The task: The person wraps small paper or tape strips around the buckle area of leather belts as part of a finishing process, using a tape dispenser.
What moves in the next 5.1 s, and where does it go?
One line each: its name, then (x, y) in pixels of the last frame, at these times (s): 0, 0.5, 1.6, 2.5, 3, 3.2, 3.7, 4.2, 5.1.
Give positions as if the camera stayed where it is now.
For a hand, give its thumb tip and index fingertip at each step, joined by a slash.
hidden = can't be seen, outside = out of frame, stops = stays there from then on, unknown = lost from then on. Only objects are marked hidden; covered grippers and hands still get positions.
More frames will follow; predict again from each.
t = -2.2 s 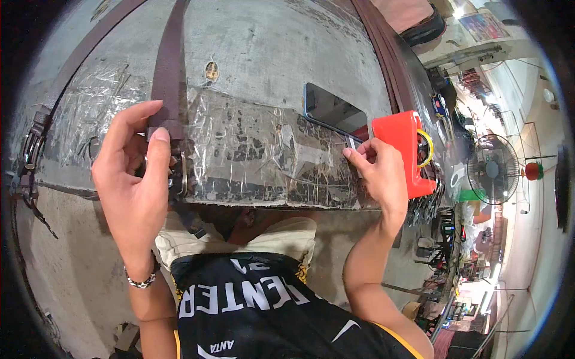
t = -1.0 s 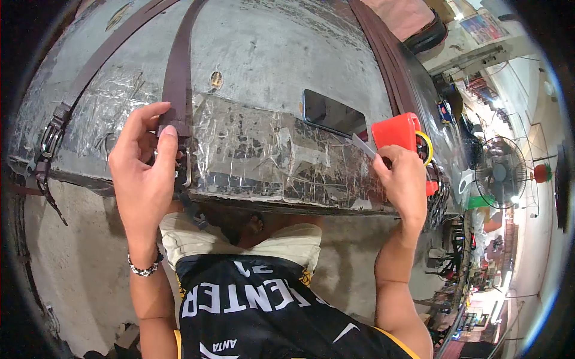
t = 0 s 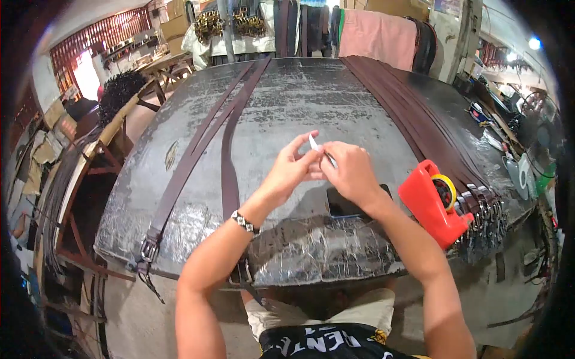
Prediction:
stack of black-and-white paper strips: (319, 150) (310, 165) (318, 166) stops
left hand: (318, 148)/(316, 136) (304, 163)/(307, 144) (321, 169)/(330, 174) (314, 166)/(320, 167) (318, 168)/(319, 167) (315, 163)/(318, 165) (315, 164)/(317, 164) (308, 160)/(318, 166) (313, 163)/(318, 168)
right hand: (322, 157)/(324, 154) (311, 184)/(314, 160) (326, 157)/(328, 158) (331, 155)/(331, 149) (328, 158)/(329, 156) (329, 157)/(330, 156) (331, 153)/(329, 151) (329, 155)/(328, 153) (328, 157)/(328, 157)

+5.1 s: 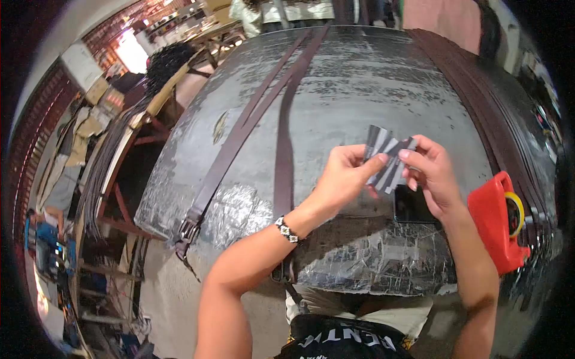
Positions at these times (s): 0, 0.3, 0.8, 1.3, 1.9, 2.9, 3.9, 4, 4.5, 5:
stack of black-and-white paper strips: (388, 158) (386, 152) (386, 159) (386, 162) (388, 159) (391, 161) (392, 164) (392, 166) (398, 167) (393, 174)
left hand: (386, 157)/(390, 162) (380, 150)/(385, 157) (385, 156)/(388, 162) (385, 159)/(387, 167) (382, 156)/(387, 165) (384, 158)/(387, 167) (386, 165)/(388, 181) (388, 170)/(389, 186) (388, 161)/(404, 179) (387, 158)/(400, 181)
right hand: (404, 152)/(404, 151) (410, 146)/(408, 143) (404, 152)/(398, 143) (400, 157)/(397, 154) (405, 152)/(399, 142) (404, 152)/(397, 141) (405, 153)/(395, 141) (404, 156)/(392, 141) (407, 154)/(404, 156) (401, 161)/(394, 143)

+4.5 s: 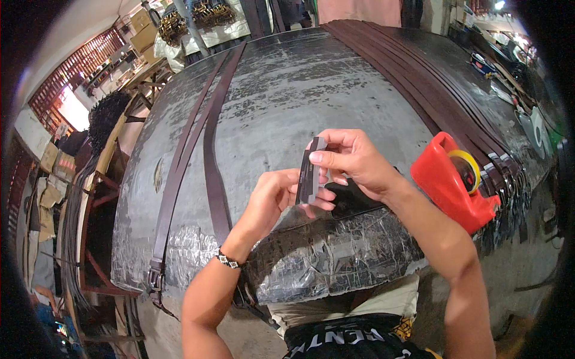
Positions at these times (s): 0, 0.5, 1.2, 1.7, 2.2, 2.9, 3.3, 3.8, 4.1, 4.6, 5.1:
stack of black-and-white paper strips: (310, 171) (310, 178) (317, 176) (314, 177) (302, 172) (299, 174) (287, 164) (283, 164) (281, 163) (289, 162) (396, 220)
left hand: (298, 169)/(323, 180) (296, 165)/(321, 182) (297, 170)/(321, 175) (292, 166)/(311, 173) (289, 161)/(310, 165) (289, 165)/(306, 168) (276, 155)/(287, 157) (277, 155)/(285, 151) (277, 157)/(279, 145) (278, 157)/(281, 154) (301, 170)/(304, 174)
right hand: (314, 155)/(313, 158) (310, 164)/(300, 149) (306, 166)/(293, 146) (306, 168)/(294, 145) (296, 211)/(277, 140) (295, 213)/(279, 142) (300, 191)/(302, 172) (307, 183)/(313, 173) (307, 184)/(311, 171) (309, 180)/(310, 171) (412, 240)/(410, 235)

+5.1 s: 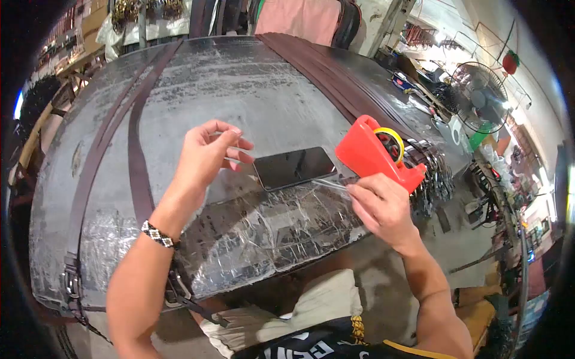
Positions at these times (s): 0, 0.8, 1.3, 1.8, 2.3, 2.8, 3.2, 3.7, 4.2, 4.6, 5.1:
brown leather belt with buckle: (135, 148) (135, 148) (135, 148) (135, 148) (135, 148) (135, 148) (135, 148) (135, 148) (137, 142) (142, 155) (157, 190)
stack of black-and-white paper strips: (332, 185) (328, 190) (325, 194) (328, 197) (328, 197) (328, 197) (328, 197) (328, 197) (328, 197) (328, 197) hidden
single black-and-white paper strip: hidden hidden hidden hidden hidden hidden (333, 191) (378, 189) (337, 263) (325, 269) (279, 307)
left hand: (240, 129)/(240, 137) (239, 133)/(241, 144) (239, 135)/(242, 145) (238, 132)/(240, 143) (238, 132)/(240, 143) (240, 136)/(241, 145) (237, 134)/(240, 144) (214, 107)/(216, 117) (181, 233)/(145, 240) (169, 251)/(150, 246) (201, 304)/(204, 299)
right hand: (354, 198)/(353, 189) (347, 210)/(343, 199) (337, 216)/(337, 205) (348, 222)/(343, 198) (343, 198)/(352, 200) (332, 204)/(346, 205) (341, 202)/(353, 204) (377, 209)/(382, 210) (349, 263)/(343, 261) (339, 271)/(330, 265) (299, 294)/(292, 292)

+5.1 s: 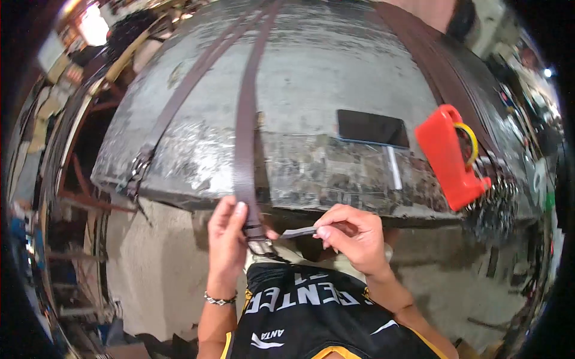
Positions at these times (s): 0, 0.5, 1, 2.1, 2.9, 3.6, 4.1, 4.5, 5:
brown leather belt with buckle: (245, 112) (248, 110) (249, 117) (249, 119) (247, 119) (243, 121) (236, 127) (232, 124) (230, 124)
single black-and-white paper strip: (300, 232) (228, 216) (225, 219) (225, 220) (224, 222) (228, 225) (231, 222) (224, 216) (225, 216)
left hand: (242, 205)/(247, 203) (232, 229)/(233, 218) (228, 222)/(232, 218) (224, 225)/(229, 224) (214, 225)/(212, 225) (218, 226)/(234, 227) (225, 220)/(238, 215) (228, 234)/(212, 206) (230, 236)/(215, 211)
right hand: (322, 230)/(317, 226) (248, 214)/(245, 199) (242, 216)/(241, 201) (239, 225)/(244, 226) (231, 224)/(234, 223) (236, 222)/(234, 215) (236, 219)/(240, 219) (233, 213)/(238, 206) (237, 217)/(234, 209)

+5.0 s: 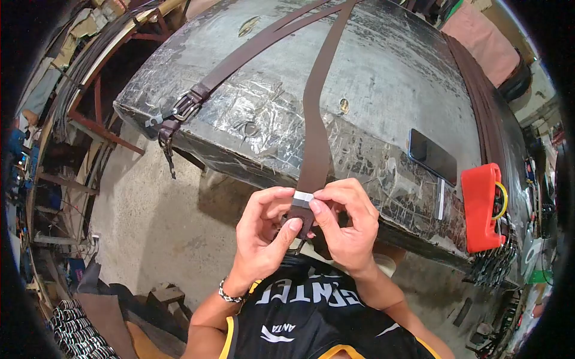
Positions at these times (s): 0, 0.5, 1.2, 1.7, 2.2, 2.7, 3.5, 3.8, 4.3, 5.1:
single black-and-white paper strip: (303, 199) (302, 199) (303, 204) (302, 205) (308, 208) (307, 210) stops
left hand: (299, 222)/(291, 190) (300, 223)/(289, 189) (299, 231)/(289, 192) (298, 232)/(289, 195) (302, 235)/(296, 198) (303, 235)/(300, 201) (299, 212)/(302, 213) (301, 213)/(301, 218) stops
right hand: (315, 204)/(319, 195) (314, 205)/(318, 196) (314, 205)/(319, 196) (315, 206)/(318, 196) (319, 211)/(323, 203) (318, 213)/(322, 205) (320, 215)/(322, 207) (321, 214)/(323, 206) (320, 215)/(321, 207) (320, 216)/(325, 201)

